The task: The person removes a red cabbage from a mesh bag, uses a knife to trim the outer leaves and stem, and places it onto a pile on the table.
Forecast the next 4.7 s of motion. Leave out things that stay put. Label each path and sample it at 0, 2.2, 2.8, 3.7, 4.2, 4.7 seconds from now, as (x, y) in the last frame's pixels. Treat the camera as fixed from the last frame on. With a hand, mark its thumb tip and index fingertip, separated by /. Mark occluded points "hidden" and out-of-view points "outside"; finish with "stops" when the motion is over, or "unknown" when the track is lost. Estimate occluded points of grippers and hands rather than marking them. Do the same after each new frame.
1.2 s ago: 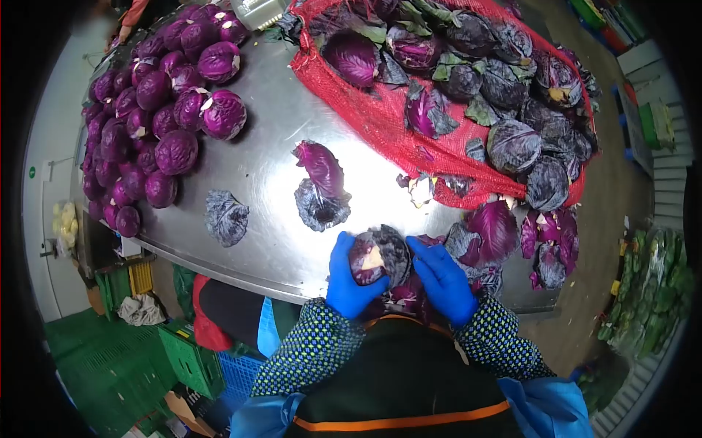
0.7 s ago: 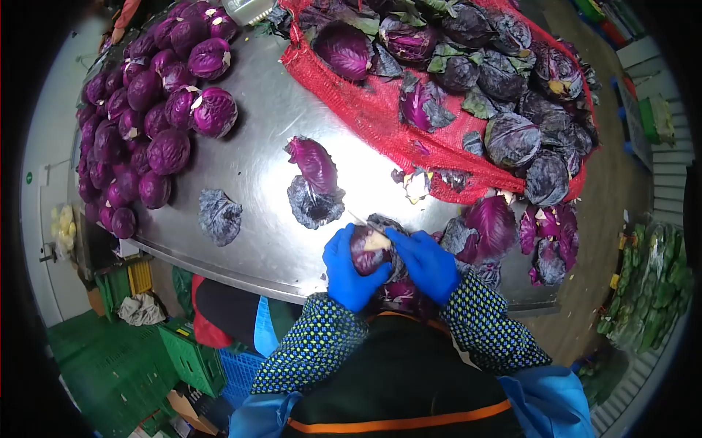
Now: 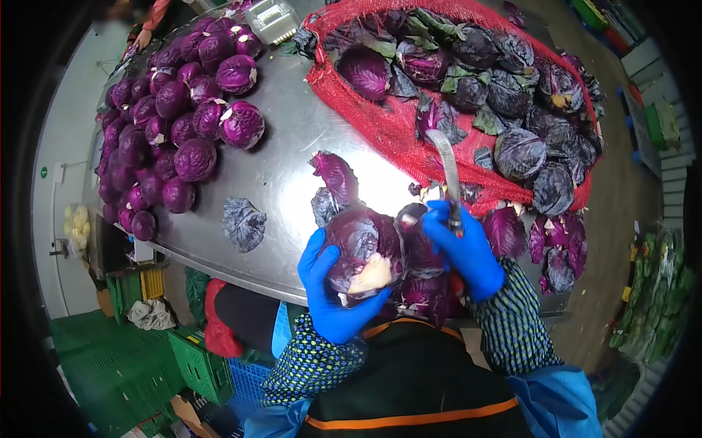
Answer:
curved knife with red handle: (451, 181) (554, 202) (559, 168) (480, 202) (428, 223) hidden
red cabbage: (363, 254) (252, 176) (272, 133) stops
red cabbage: (519, 153) (519, 153) (520, 146) (396, 225) (398, 247) (411, 255)
left hand: (381, 291)/(336, 247) (261, 200)/(277, 178) (525, 172)/(507, 128) (405, 254)/(371, 205) (371, 258)/(356, 212) (417, 286)/(414, 240)
right hand: (424, 234)/(427, 214) (546, 198)/(544, 189) (559, 166)/(561, 158) (425, 252)/(432, 246) (423, 257)/(427, 235) (451, 277)/(454, 247)

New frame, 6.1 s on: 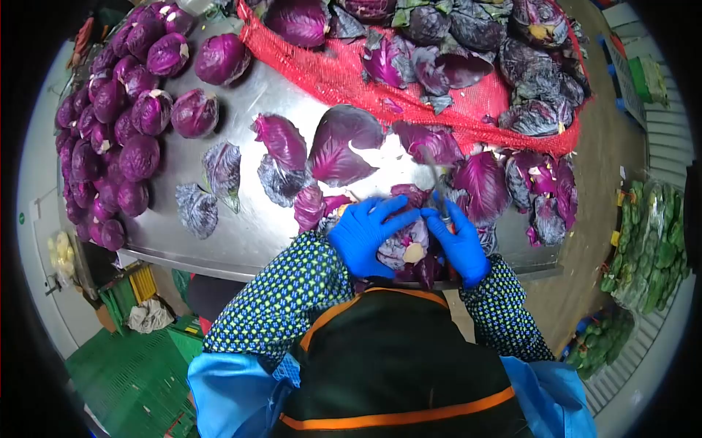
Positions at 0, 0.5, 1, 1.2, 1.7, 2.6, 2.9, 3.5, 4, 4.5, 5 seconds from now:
curved knife with red handle: (438, 192) (426, 222) (460, 163) (449, 166) (414, 175) (441, 210) (438, 307) (380, 244) (457, 235) (475, 182) hidden
red cabbage: (401, 239) (416, 236) (402, 238) (385, 230) (375, 239) (369, 235) (395, 263) (364, 247) (385, 263) (378, 247) (372, 219)
left hand: (395, 272)/(416, 214) (426, 259)/(404, 201) (406, 274)/(374, 194) (400, 261)/(365, 188) (387, 278)/(353, 198) (400, 298)/(295, 205) (338, 189)/(329, 187) (340, 242)/(351, 214) (368, 265)/(361, 217) (359, 275)/(358, 204) (385, 240)/(353, 187)
right hand: (433, 221)/(436, 197) (451, 259)/(446, 232) (445, 208)/(444, 193) (425, 224)/(419, 188) (404, 210)/(407, 191) (436, 205)/(417, 200) (435, 232)/(399, 223) (406, 256)/(401, 207) (424, 238)/(428, 210) (446, 220)/(428, 173) (418, 240)/(418, 205)

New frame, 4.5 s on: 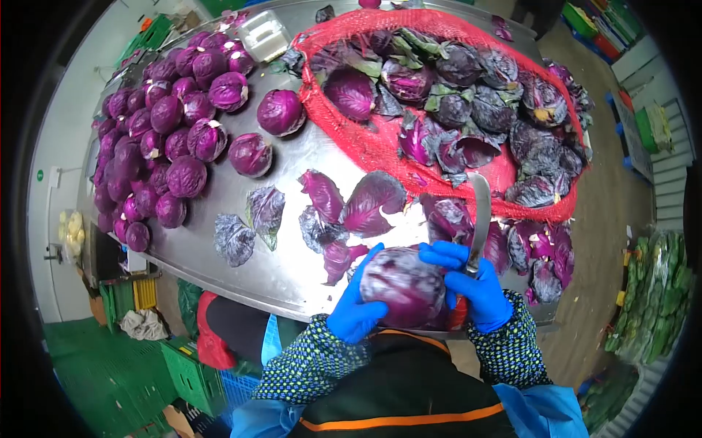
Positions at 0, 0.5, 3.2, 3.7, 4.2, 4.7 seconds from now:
curved knife with red handle: (477, 241) hidden hidden hidden (475, 210) (480, 229)
red cabbage: (403, 286) (395, 270) hidden hidden (424, 254) (437, 284)
left hand: (391, 300)/(389, 254) (404, 288)/(384, 242) unknown
right hand: (455, 266)/(444, 234) (430, 290)/(433, 261) unknown

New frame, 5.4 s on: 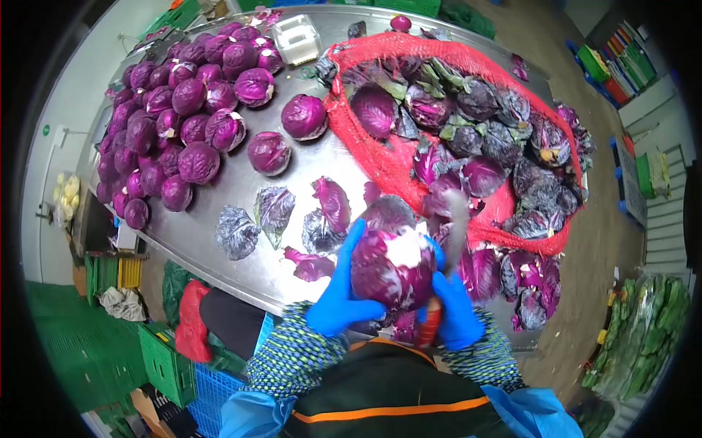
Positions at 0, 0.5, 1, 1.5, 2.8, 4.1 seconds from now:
curved knife with red handle: (450, 257) (394, 264) (358, 263) (356, 256) (398, 278) (424, 279)
red cabbage: (392, 268) (368, 282) (353, 273) (347, 270) (369, 321) (381, 304)
left hand: (381, 302)/(354, 221) (377, 301)/(358, 260) (370, 288)/(337, 250) (366, 285)/(331, 250) (362, 254)/(361, 259) (358, 296)/(382, 286)
right hand: (442, 272)/(428, 250) (393, 294)/(394, 269) (390, 297)/(374, 271) (386, 286)/(374, 266) (397, 307)/(378, 289) (407, 281)/(406, 263)

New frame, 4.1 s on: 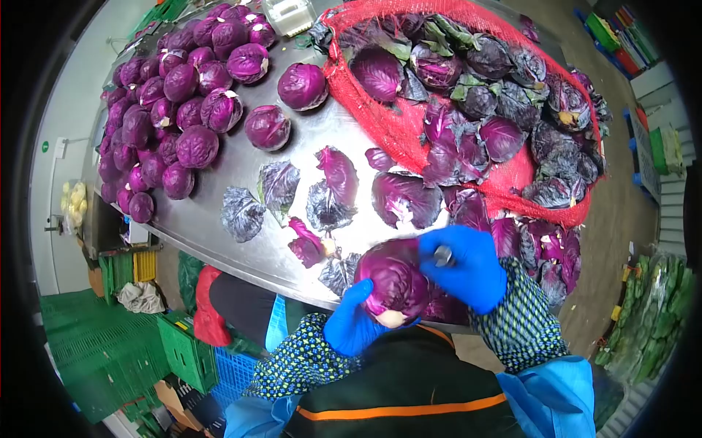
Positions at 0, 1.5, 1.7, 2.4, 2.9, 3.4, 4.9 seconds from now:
curved knife with red handle: (441, 256) (486, 231) (471, 247) (404, 243) (442, 208) (459, 218) (403, 228)
red cabbage: (393, 285) (393, 284) (399, 271) (396, 247) (395, 246) (382, 253) (378, 286)
left hand: (367, 278)/(395, 264) (394, 324)/(357, 236) (394, 334)/(357, 233) (410, 271)/(381, 222) (408, 271)/(380, 224) (393, 305)/(345, 207) (376, 328)/(380, 254)
right hand: (422, 259)/(420, 238) (465, 246)/(467, 232) (458, 261)/(443, 235) (427, 279)/(420, 253) (436, 223)/(448, 201) (440, 233)/(439, 213) (406, 270)/(399, 232)

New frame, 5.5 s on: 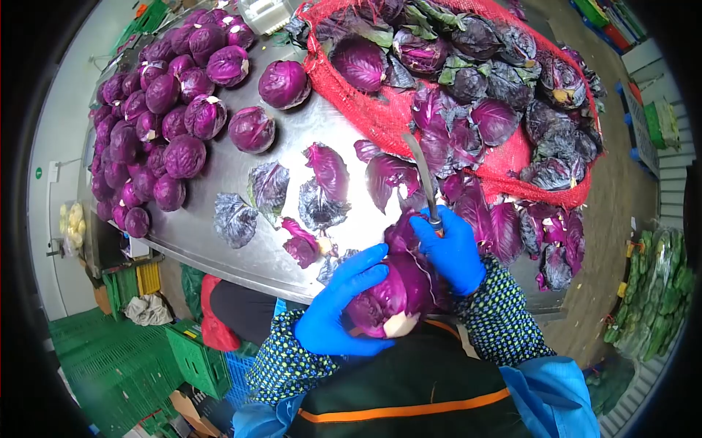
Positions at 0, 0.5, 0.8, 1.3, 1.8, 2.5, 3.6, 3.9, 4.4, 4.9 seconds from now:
curved knife with red handle: (428, 188) (424, 240) (452, 219) (352, 255) (504, 215) (486, 276) (580, 122) (475, 225) (392, 214) (400, 220)
red cabbage: (389, 293) (368, 277) (350, 260) (340, 237) (331, 234) (190, 199) stops
red cabbage: (560, 83) (560, 83) (560, 83) (560, 83) (560, 83) (560, 83) (556, 84) (438, 155) (375, 226) (373, 216)
left hand: (385, 340)/(385, 267) (376, 326)/(342, 245) (329, 296)/(322, 235) (332, 265)/(311, 219) (285, 243)/(341, 215) (297, 210)/(273, 195) (549, 118)/(526, 69) (446, 207)/(406, 133) (384, 258)/(354, 205) (384, 239)/(348, 194)
right hand: (412, 226)/(414, 222) (416, 259)/(410, 229) (437, 245)/(429, 237) (384, 268)/(368, 237) (447, 279)/(465, 256) (473, 289)/(468, 268) (562, 113)/(577, 105) (475, 215)/(454, 207) (407, 255)/(408, 223) (401, 240)/(405, 231)

